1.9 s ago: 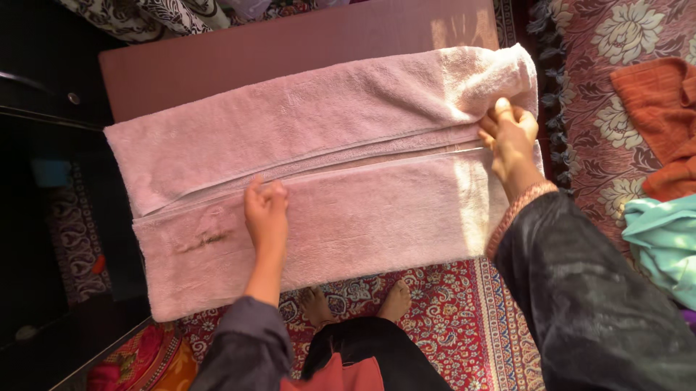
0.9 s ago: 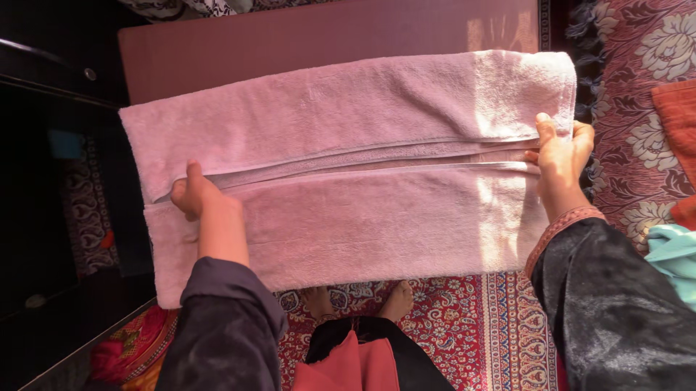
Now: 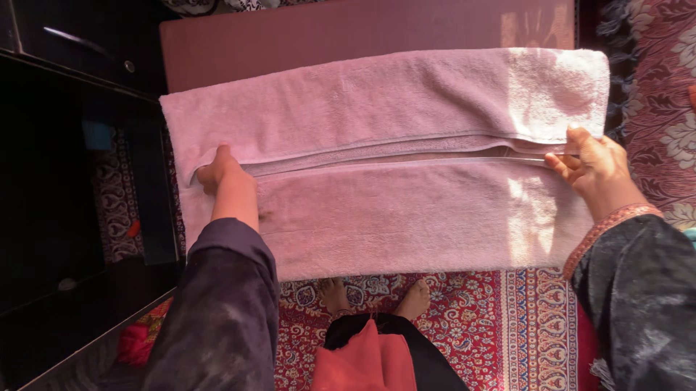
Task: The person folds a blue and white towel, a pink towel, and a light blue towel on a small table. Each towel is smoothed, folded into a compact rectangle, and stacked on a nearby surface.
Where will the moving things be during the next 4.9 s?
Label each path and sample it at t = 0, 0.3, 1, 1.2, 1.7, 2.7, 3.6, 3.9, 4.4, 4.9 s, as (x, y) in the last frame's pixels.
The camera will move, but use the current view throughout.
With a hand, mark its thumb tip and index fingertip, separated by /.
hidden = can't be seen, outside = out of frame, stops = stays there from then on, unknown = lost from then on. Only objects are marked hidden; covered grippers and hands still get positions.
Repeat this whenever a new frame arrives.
pink towel: (383, 163) (394, 162) (390, 156) (387, 156) (384, 168) (376, 178) (367, 183) (372, 181) (385, 185) (413, 178)
left hand: (225, 147)/(213, 158) (212, 166)/(202, 166) (180, 152)/(172, 149) (188, 164)/(177, 163) (347, 182)/(340, 152) (350, 203)/(333, 160) (224, 195)/(168, 180) (301, 177)/(279, 142) (338, 174)/(319, 140) (433, 178)/(414, 138)
right hand: (571, 130)/(575, 131) (575, 132)/(581, 135) (600, 102)/(612, 102) (584, 123)/(592, 126) (516, 170)/(521, 146) (424, 199)/(443, 154) (398, 183)/(414, 144) (329, 180)/(328, 143) (570, 139)/(606, 111) (625, 148)/(666, 128)

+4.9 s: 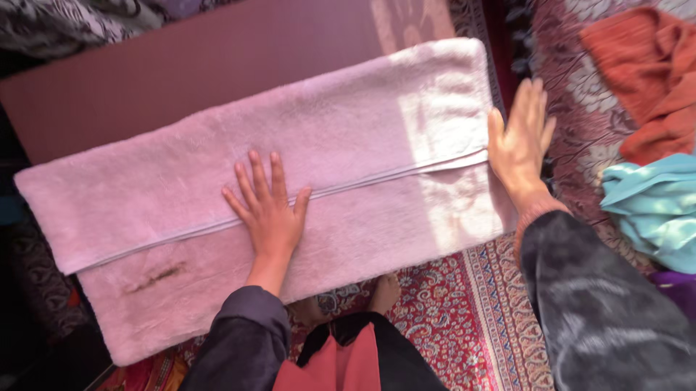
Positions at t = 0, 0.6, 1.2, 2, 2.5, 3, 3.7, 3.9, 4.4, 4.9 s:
pink towel: (283, 195) (290, 198) (238, 211) (246, 213) (240, 215) (228, 213) (226, 215) (235, 220) (251, 214) (247, 212)
left hand: (311, 188)/(276, 153) (308, 185)/(273, 155) (297, 187)/(313, 170) (318, 200)/(285, 186) (353, 202)/(311, 166) (351, 202)/(309, 168) (345, 201)/(303, 169) (339, 205)/(297, 176) (314, 174)/(291, 172) (302, 202)/(266, 193)
right hand: (493, 113)/(529, 82) (476, 134)/(480, 122) (303, 197)/(303, 162) (362, 200)/(360, 174) (321, 145)/(325, 98) (330, 167)/(341, 119) (352, 218)/(364, 173) (375, 207)/(394, 175) (382, 186)/(391, 174) (381, 190)/(391, 178)

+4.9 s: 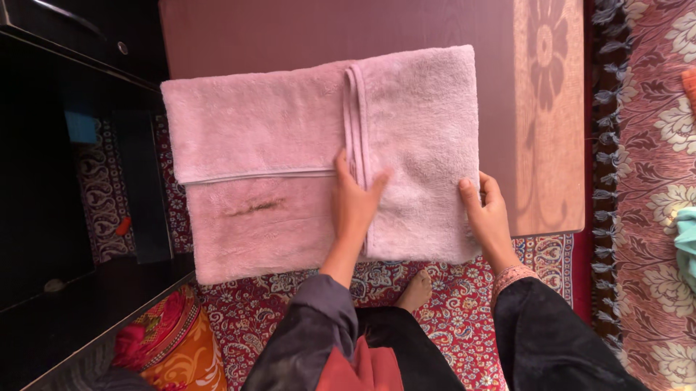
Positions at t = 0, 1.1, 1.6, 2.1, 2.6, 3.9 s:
pink towel: (324, 165) (333, 160) (308, 171) (254, 163) (251, 171) (119, 371)
left hand: (388, 170)/(351, 152) (416, 190)/(380, 145) (340, 167)/(363, 158) (200, 193)/(242, 190) (221, 210)/(225, 201) outside/(96, 359)
right hand: (465, 183)/(469, 174) (456, 187)/(463, 174) (345, 203)/(381, 146) (205, 206)/(219, 164) (258, 207)/(267, 177) outside/(189, 276)

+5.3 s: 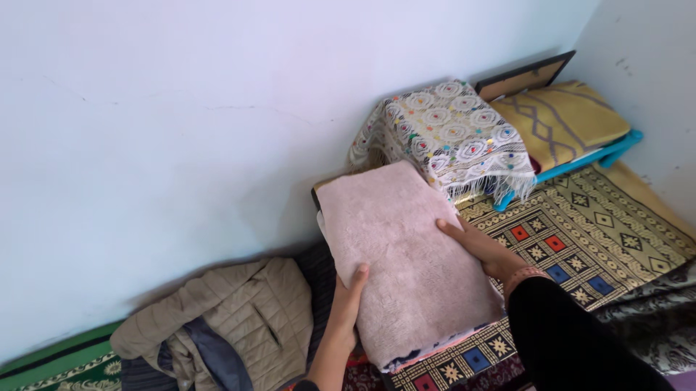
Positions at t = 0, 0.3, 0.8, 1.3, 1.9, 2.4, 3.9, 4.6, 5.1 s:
left hand: (366, 264)/(353, 261) (388, 287)/(371, 276) (365, 267)/(357, 270) (365, 237)/(339, 224) (334, 213)/(322, 225) (341, 217)/(318, 204) (584, 382)/(582, 311) outside unknown
right hand: (438, 222)/(449, 217) (450, 241)/(457, 228) (449, 222)/(449, 230) (428, 205)/(436, 180) (429, 212)/(435, 187) (428, 216)/(432, 192) (603, 385)/(649, 361) unknown

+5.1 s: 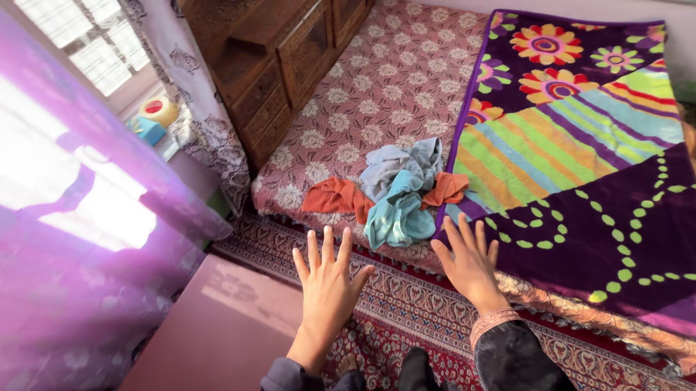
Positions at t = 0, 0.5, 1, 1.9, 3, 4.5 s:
light blue towel: (398, 214) (398, 214) (395, 209) (405, 176) (246, 181) (241, 312)
left hand: (371, 266)/(343, 227) (394, 192)/(372, 166) (385, 169)/(369, 156) (390, 119)/(375, 105) (121, 83)/(103, 80) (116, 300)/(69, 311)
right hand: (433, 243)/(447, 217) (453, 189)/(468, 170) (415, 180)/(421, 171) (404, 126)/(390, 113) (286, 186)/(282, 185) (130, 312)/(96, 300)

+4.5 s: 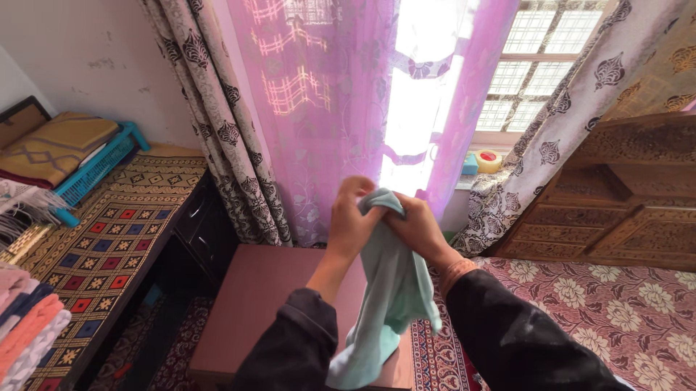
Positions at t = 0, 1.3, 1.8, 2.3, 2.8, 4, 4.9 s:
light blue towel: (386, 282) (349, 218) (348, 194) (345, 270) (354, 254) (366, 265) (371, 277)
left hand: (384, 204)/(369, 189) (231, 180)/(224, 175) (216, 188)/(214, 182) (235, 297)/(236, 291) (256, 260)/(252, 258) (282, 243)/(279, 244) (305, 269)/(293, 267)
right hand: (381, 215)/(379, 196) (478, 140)/(477, 137) (467, 187)/(461, 183) (468, 305)/(464, 318) (482, 290)/(478, 300) (466, 260)/(465, 261) (397, 261)/(398, 248)

